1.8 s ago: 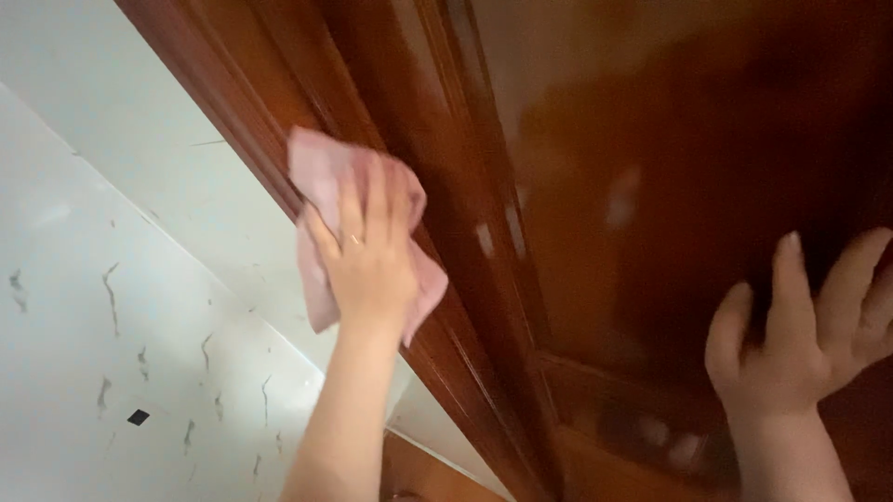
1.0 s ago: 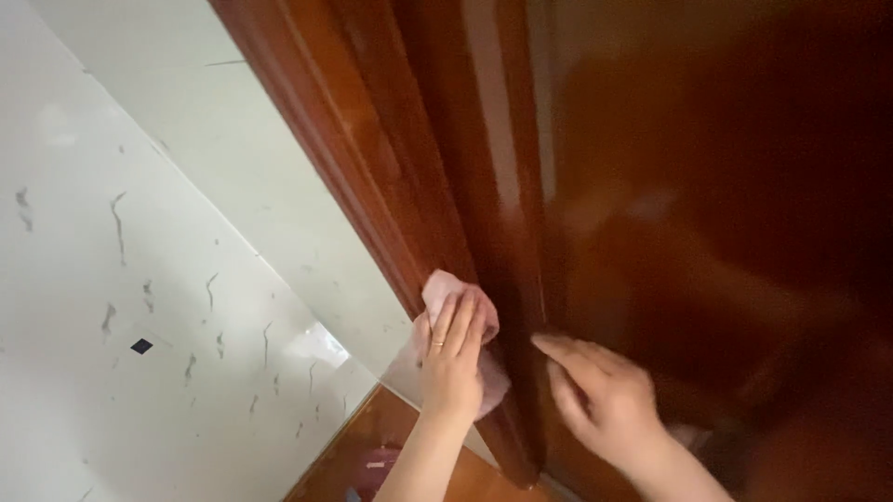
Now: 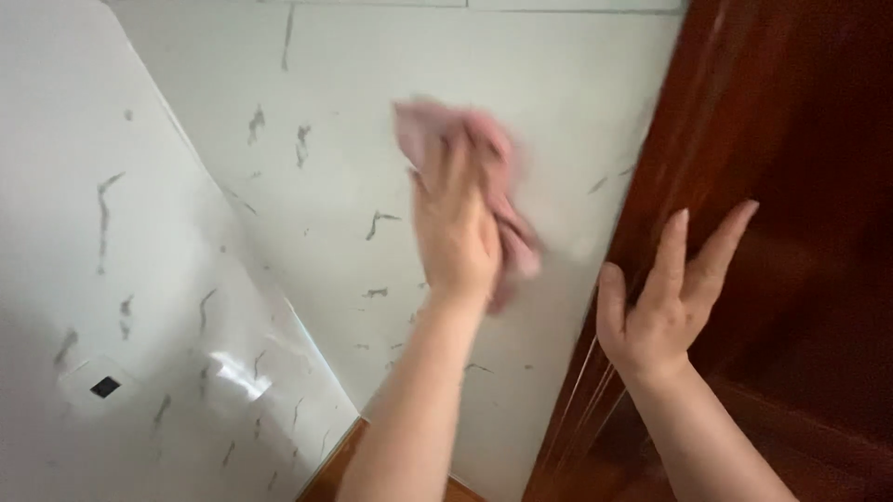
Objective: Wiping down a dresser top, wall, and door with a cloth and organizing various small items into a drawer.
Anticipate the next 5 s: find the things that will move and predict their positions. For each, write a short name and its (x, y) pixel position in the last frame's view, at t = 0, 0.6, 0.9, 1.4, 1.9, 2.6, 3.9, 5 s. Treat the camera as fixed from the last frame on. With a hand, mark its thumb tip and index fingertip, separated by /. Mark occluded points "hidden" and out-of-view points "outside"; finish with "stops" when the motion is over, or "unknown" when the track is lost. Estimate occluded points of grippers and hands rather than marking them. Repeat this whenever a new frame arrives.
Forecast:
pink cloth: (474, 188) (455, 199) (467, 255) (472, 271) (473, 255) (496, 247) (394, 258) (334, 287)
left hand: (481, 187)/(474, 141) (469, 205)/(467, 164) (484, 249)/(482, 227) (479, 281)/(478, 247) (486, 253)/(489, 210) (525, 253)/(526, 209) (423, 265)/(404, 228) (313, 269)/(304, 254)
right hand: (613, 263)/(676, 214) (599, 287)/(668, 233) (591, 292)/(660, 236) (594, 290)/(662, 236) (587, 289)/(657, 236) (583, 297)/(646, 242) unknown

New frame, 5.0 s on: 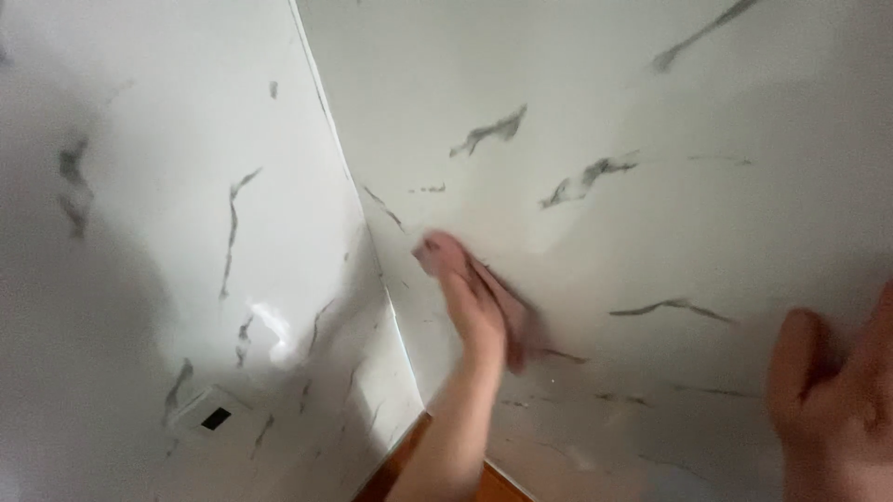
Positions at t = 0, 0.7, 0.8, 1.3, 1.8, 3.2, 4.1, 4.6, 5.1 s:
pink cloth: (477, 290) (470, 258) (486, 241) (579, 113) (590, 171) outside outside outside outside
left hand: (457, 263)/(440, 239) (458, 231)/(440, 205) (485, 232)/(464, 190) (623, 131)/(623, 51) (625, 184)/(608, 112) outside outside outside outside
right hand: (806, 294)/(879, 256) (816, 333)/outside (821, 334)/outside (813, 356)/(865, 329) (798, 330)/(871, 282) outside outside outside outside

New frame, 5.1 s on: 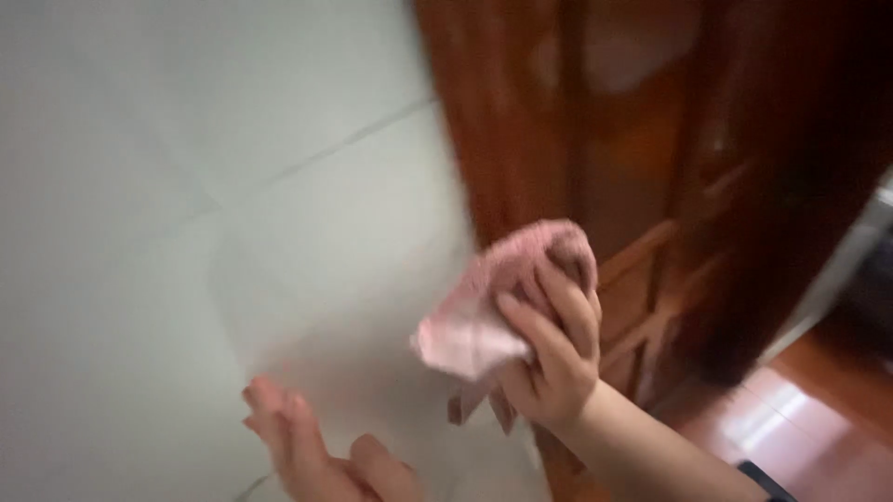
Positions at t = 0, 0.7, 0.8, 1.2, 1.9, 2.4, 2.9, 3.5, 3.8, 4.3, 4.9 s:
pink cloth: (502, 307) (725, 240) (763, 243) outside outside outside outside outside outside outside outside
left hand: (352, 437)/(297, 395) (707, 293)/(707, 257) (740, 272)/(741, 240) (739, 252)/(737, 241) (758, 282)/(734, 262) (722, 301)/(700, 295) outside outside outside outside outside
right hand: (485, 341)/(500, 297) (724, 287)/(732, 235) (770, 280)/(779, 230) outside outside outside outside (871, 228)/outside outside outside outside

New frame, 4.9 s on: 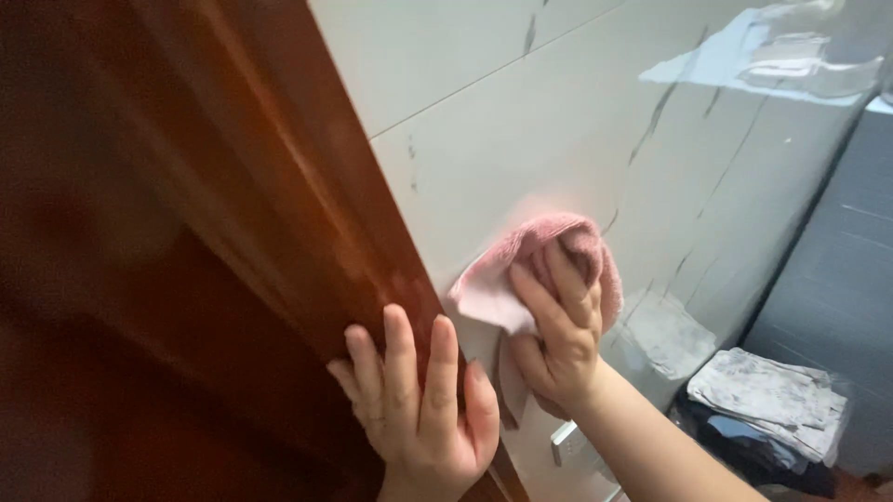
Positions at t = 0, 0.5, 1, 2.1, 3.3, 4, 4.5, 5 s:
pink cloth: (533, 286) (610, 237) (587, 192) (710, 230) (710, 222) (796, 19) outside (862, 20)
left hand: (471, 366)/(437, 317) (468, 346)/(430, 305) (491, 355)/(439, 309) (607, 302)/(585, 249) (629, 293)/(604, 239) (663, 208)/(628, 144) (809, 113)/(803, 37) (785, 113)/(775, 36)
right hand: (524, 316)/(518, 264) (605, 224)/(629, 175) (578, 227)/(581, 170) (704, 217)/(746, 182) (689, 243)/(705, 199) (750, 45)/outside outside (819, 84)/outside

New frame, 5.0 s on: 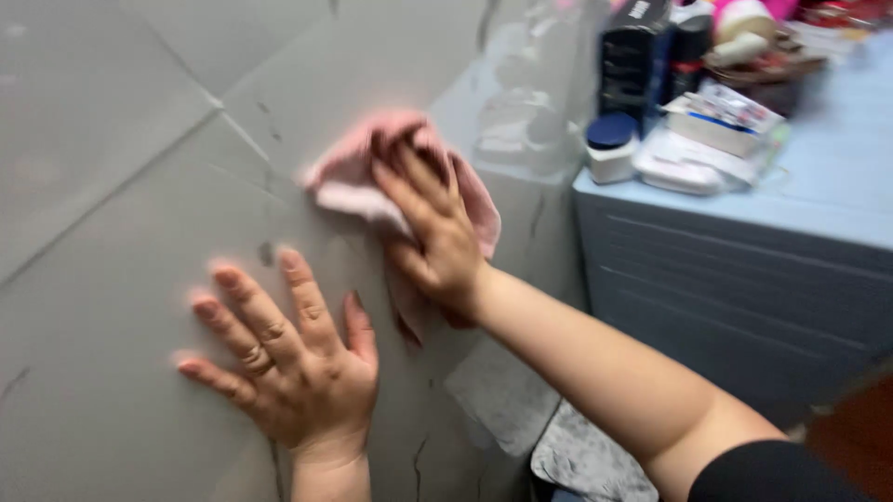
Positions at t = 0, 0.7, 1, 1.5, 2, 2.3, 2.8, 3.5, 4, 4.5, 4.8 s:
pink cloth: (405, 195) (743, 201) (803, 221) (872, 184) (830, 180) (799, 172) (828, 174) (829, 86) (868, 73) (870, 76) (850, 88)
left hand: (355, 304)/(286, 254) (553, 265)/(546, 230) (684, 229)/(680, 214) (702, 208)/(690, 186) (700, 208)/(677, 179) (698, 210)/(681, 179) (694, 210)/(680, 185) (771, 168)/(733, 149) (779, 152)/(745, 138) (792, 158)/(758, 138) (808, 169)/(770, 143)
right hand: (399, 252)/(383, 185) (719, 206)/(703, 175) (748, 233)/(704, 215) (811, 218)/(753, 199) (786, 213)/(727, 194) (770, 197)/(718, 179) (790, 208)/(739, 193) (763, 144)/(733, 130) (786, 134)/(752, 119) (792, 145)/(760, 133) (768, 153)/(731, 139)

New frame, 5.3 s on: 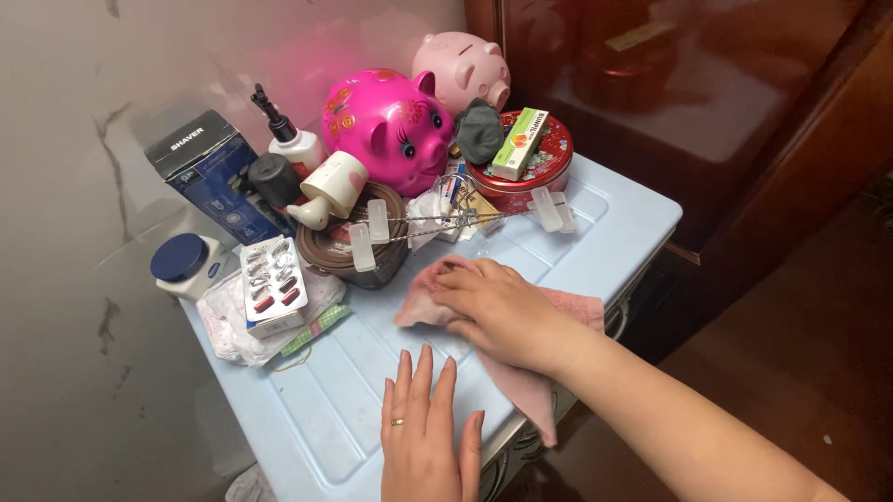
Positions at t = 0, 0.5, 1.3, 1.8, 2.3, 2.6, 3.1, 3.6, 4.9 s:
pink cloth: (488, 323) (602, 246) stops
metal clip hangers: (456, 220) (442, 237) (693, 203) (776, 324) (605, 402) (585, 392) (587, 391) (637, 396) (637, 396)
crumpled white plastic wrapper: (426, 216) (426, 216) (426, 216) (426, 216) (426, 216) (426, 216) (426, 216) (426, 216) (556, 287)
left hand: (476, 416)/(444, 364) (464, 375)/(431, 341) (595, 251)/(574, 232) (649, 365)/(647, 345) (576, 406)/(569, 394) (548, 407)/(549, 397) (540, 422)/(542, 414) (539, 445)/(542, 436) (554, 312)/(524, 293)
right hand: (461, 326)/(438, 295) (471, 239)/(467, 235) (633, 223)/(598, 189) (678, 315)/(596, 234) (555, 367)/(545, 355) (548, 374)/(540, 358) (561, 397)/(554, 384) (514, 278)/(496, 258) (581, 303)/(560, 260)

